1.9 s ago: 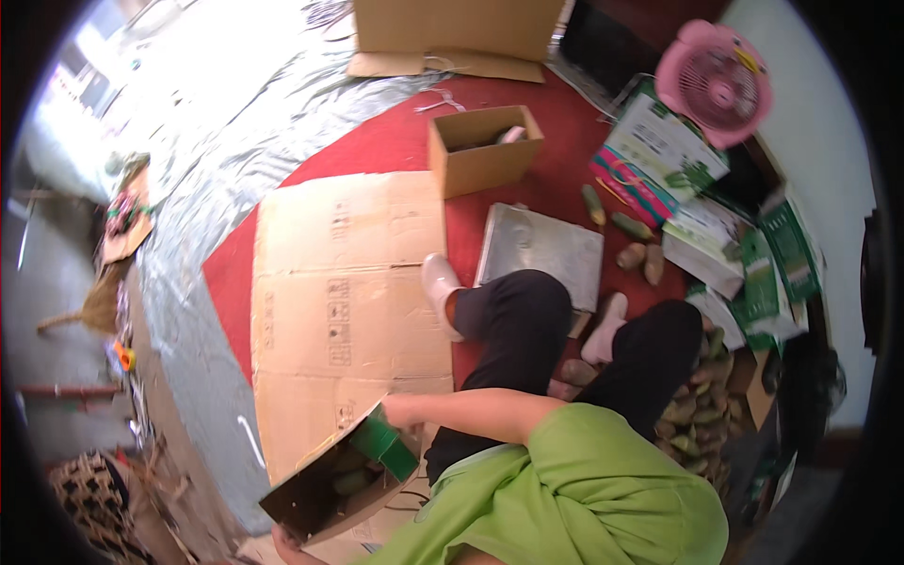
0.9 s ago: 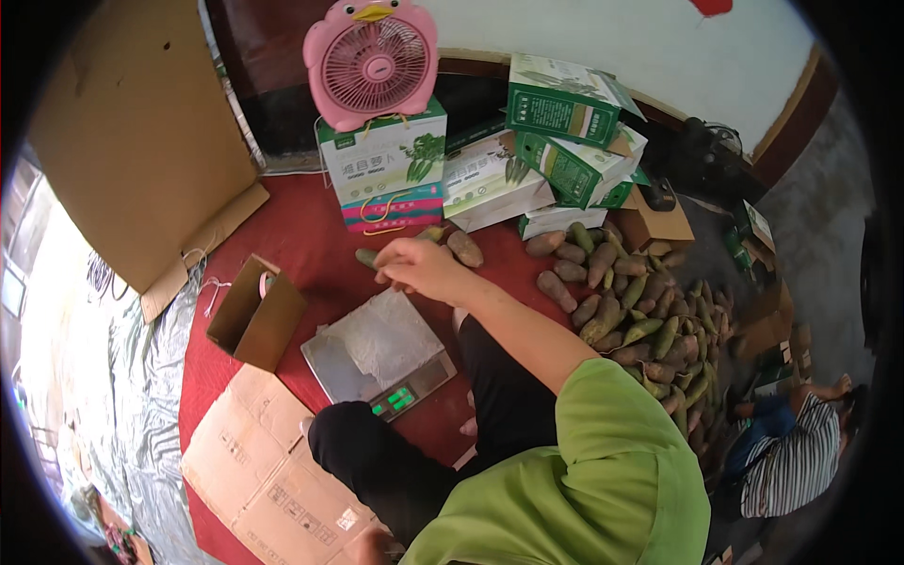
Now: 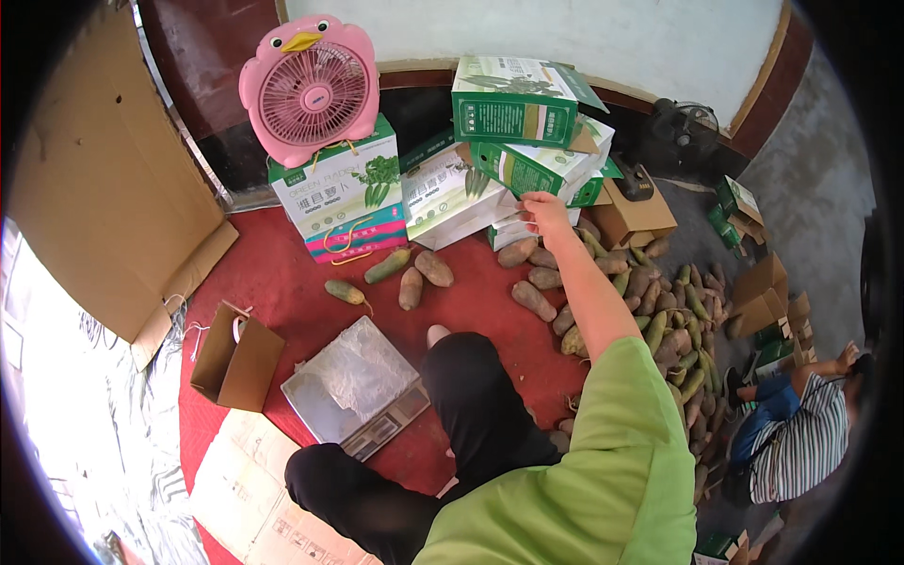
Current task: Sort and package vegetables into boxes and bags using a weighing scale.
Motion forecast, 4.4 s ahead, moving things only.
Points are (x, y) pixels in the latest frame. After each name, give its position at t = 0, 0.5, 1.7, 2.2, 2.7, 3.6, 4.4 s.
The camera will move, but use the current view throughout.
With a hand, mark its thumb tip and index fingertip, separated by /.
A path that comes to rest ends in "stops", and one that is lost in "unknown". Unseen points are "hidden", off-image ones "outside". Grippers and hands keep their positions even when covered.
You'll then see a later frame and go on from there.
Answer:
green and white radish gift box: (517, 100) (517, 100) (518, 100) (445, 211) (287, 300) (316, 350) (318, 360)
left hand: outside (323, 558)/(316, 554) (325, 391)/(317, 371) (305, 402)/(294, 383) (247, 399)/(207, 385) (304, 423)/(306, 414) (292, 443)/(294, 430)
right hand: (525, 201)/(521, 197) (578, 137)/(579, 133) (581, 62)/(593, 56) (476, 90)/(466, 77) (352, 240)/(340, 238) (362, 311)/(349, 306) (420, 292)/(398, 276)

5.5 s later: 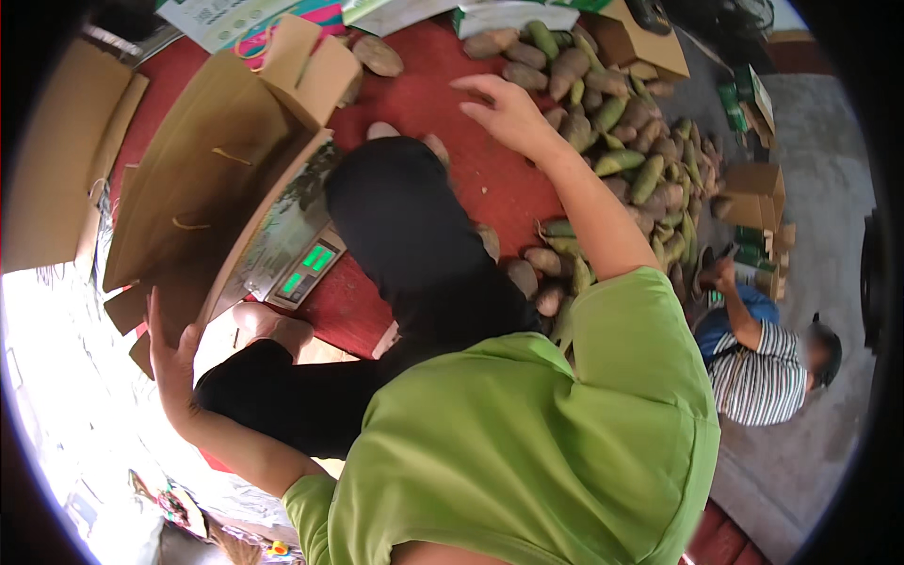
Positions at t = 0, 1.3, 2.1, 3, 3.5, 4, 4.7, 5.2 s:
green and white radish gift box: (226, 191) (227, 203) (200, 228) (233, 208) (226, 215) (230, 212) (207, 222) (200, 232)
yellowish green radish: hidden (583, 271) (167, 127) hidden hidden hidden hidden hidden
long green radish: hidden hidden hidden hidden (565, 327) (566, 313) (548, 73) (195, 226)
left hand: (194, 322)/(159, 291) (222, 339)/(208, 285) (208, 328)/(208, 302) (208, 322)/(206, 298) (200, 322)/(196, 297) (216, 327)/(209, 299) (224, 324)/(217, 296) (224, 329)/(218, 297)
right hand: (467, 107)/(456, 84) (576, 272)/(589, 257) (193, 114)/(158, 59) (500, 110)/(493, 89) (561, 312)/(566, 281) (565, 313)/(579, 292) (613, 110)/(640, 34) (230, 215)/(189, 203)

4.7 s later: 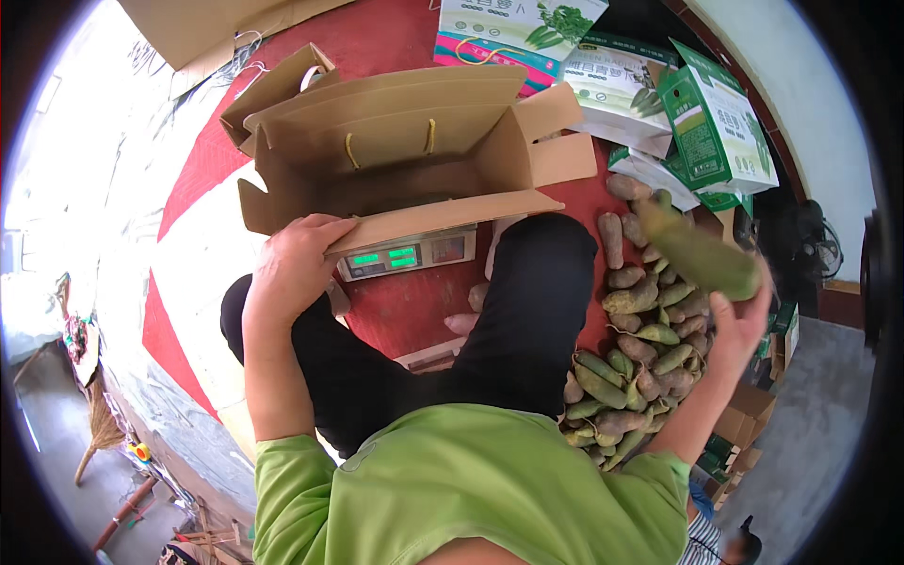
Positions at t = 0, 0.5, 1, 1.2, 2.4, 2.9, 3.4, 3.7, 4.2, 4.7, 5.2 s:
green and white radish gift box: (395, 158) (393, 159) (385, 168) (397, 164) (400, 162) (399, 167) (402, 173) (405, 170) (397, 177) (405, 160) (392, 158)
long green radish: (695, 251) (400, 152) (412, 203) stops
large purple radish: hidden hidden hidden hidden (540, 383) (589, 370) (626, 161) (455, 155) (401, 173) (422, 174) (422, 174)
left hand: (335, 248)/(348, 221) (333, 252)/(350, 222) (319, 249)/(345, 224) (318, 247)/(341, 221) (318, 245)/(336, 220) (327, 258)/(344, 227) (329, 268)/(346, 230) (324, 263)/(346, 228) (324, 270)/(343, 232) (318, 254)/(336, 221) (402, 369)/(426, 343)
right hand: (714, 294)/(751, 257) (420, 171)/(393, 129) (441, 134)/(429, 96) (605, 197)/(604, 167) (544, 407)/(547, 401) (595, 377)/(609, 366) (669, 205)/(686, 152) (466, 153)/(460, 124) (411, 174)/(402, 154) (629, 208)/(629, 192) (544, 372)/(548, 369)

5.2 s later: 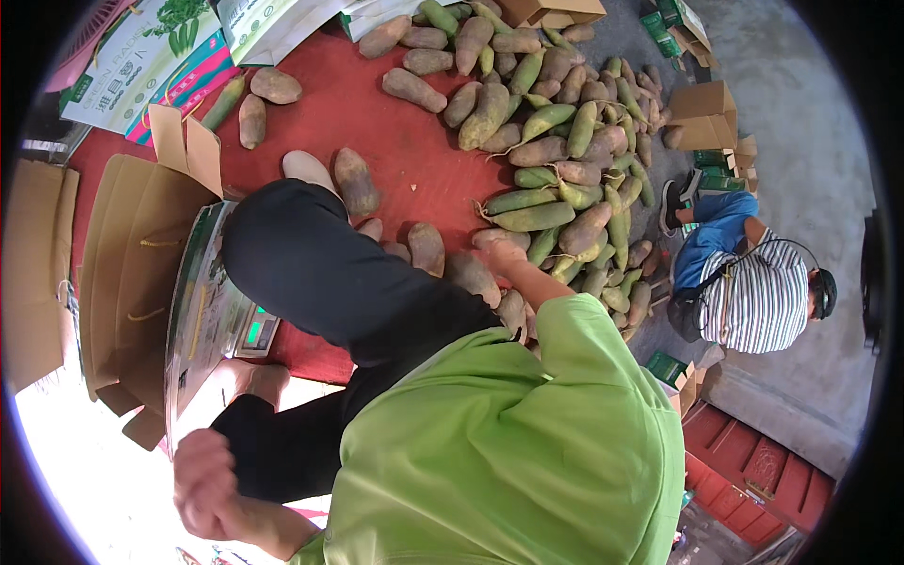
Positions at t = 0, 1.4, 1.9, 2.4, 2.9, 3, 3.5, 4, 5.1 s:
green radish with thin root: (534, 216) (539, 218) (509, 201) (477, 90) (120, 243) (118, 304) (160, 315) stops
left hand: (222, 495)/(215, 467) outside outside outside (198, 387)/(182, 381) (204, 372)/(190, 367) (201, 371)/(184, 361) (181, 357)/(175, 352) (180, 373)/(172, 366)
right hand: (475, 252)/(478, 244) (486, 232)/(487, 226) (513, 186)/(515, 183) (533, 72)/(525, 72) (73, 129)/(78, 138) (71, 240)/(79, 237) (103, 309)/(95, 279) (478, 181)/(480, 174) (548, 187)/(556, 170)

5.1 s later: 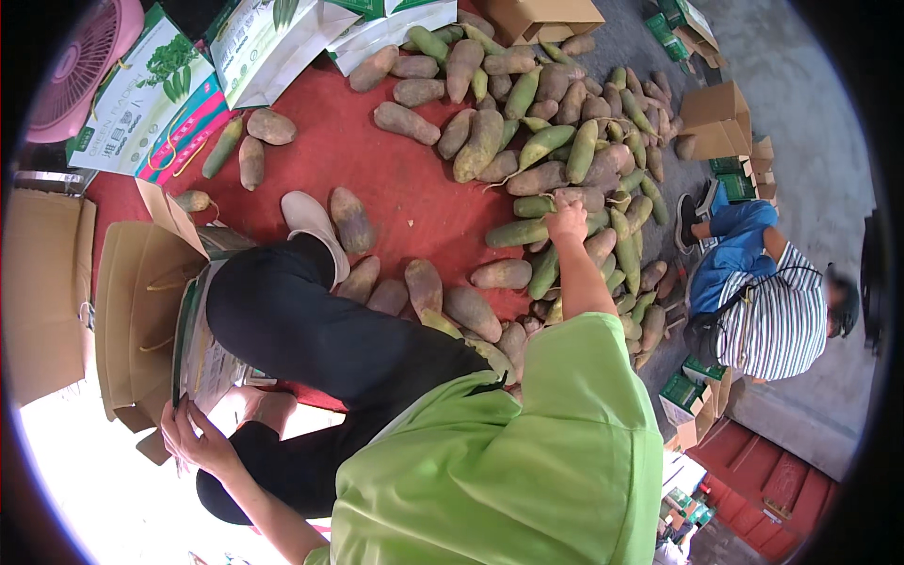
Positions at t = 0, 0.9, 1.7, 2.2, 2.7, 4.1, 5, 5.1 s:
tapered green radish: hidden (632, 212) (119, 295) (176, 373) stops
brownish purple radish: (599, 247) (599, 247) (599, 247) (599, 247) (599, 247) (590, 242) (570, 265) (571, 266)
left hand: (187, 406)/(181, 398) (213, 407)/(204, 400) (218, 407)/(205, 397) (208, 404)/(196, 392) (204, 405)/(191, 390) (201, 408)/(189, 395) (208, 416)/(195, 401) (214, 413)/(203, 400)
right hand: (549, 216)/(557, 198) (603, 185)/(598, 185) (37, 254)/(54, 261) (186, 234)/(178, 224) (458, 249)/(458, 242) (567, 251)/(598, 248) (564, 262)/(577, 268) (565, 266)/(577, 270)

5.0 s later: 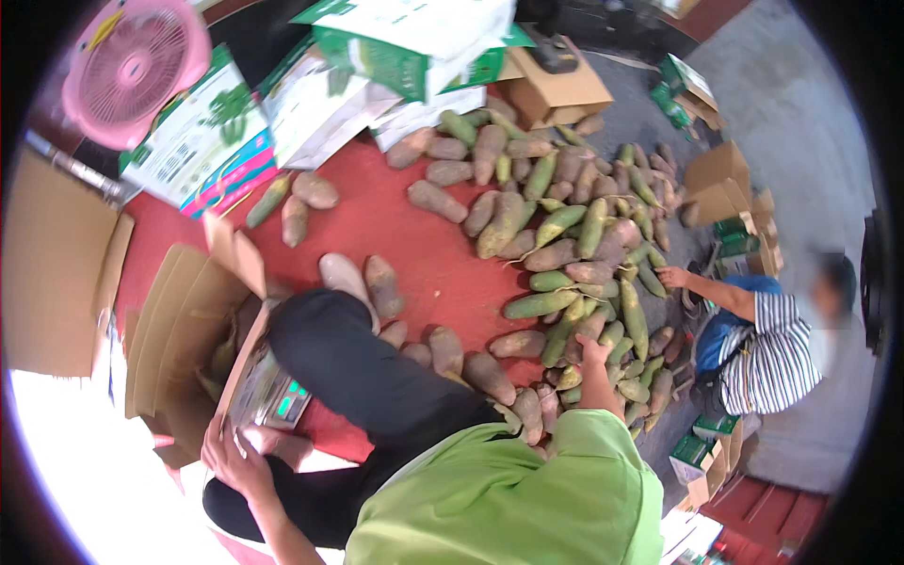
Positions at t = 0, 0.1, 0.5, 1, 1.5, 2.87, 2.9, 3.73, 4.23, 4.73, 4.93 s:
green and white radish gift box: (201, 346) (205, 339) (199, 350) (204, 367) (205, 358) (214, 361) (216, 358) (211, 350) stops
brownish purple radish: (585, 336) (585, 338) (509, 304) (462, 304) (371, 247) (209, 381) (209, 381) hidden hidden hidden hidden
left hand: (236, 433)/(226, 417) (244, 432)/(235, 418) (242, 431)/(232, 418) (221, 434)/(196, 425) (221, 432)/(212, 421) (214, 433)/(197, 423) (214, 432)/(197, 422) (202, 438)/(185, 431) (201, 434)/(186, 428) (205, 436)/(188, 427) (207, 438)/(189, 432)
right hand: (579, 333)/(592, 339) (580, 337)/(591, 341) (524, 306)/(525, 302) (478, 306)/(487, 294) (429, 260)/(427, 219) (416, 210)/(413, 203) (431, 224)/(426, 220) (471, 367)/(471, 361) (482, 365)/(480, 358) (491, 362)/(487, 356) (487, 359)/(483, 351)

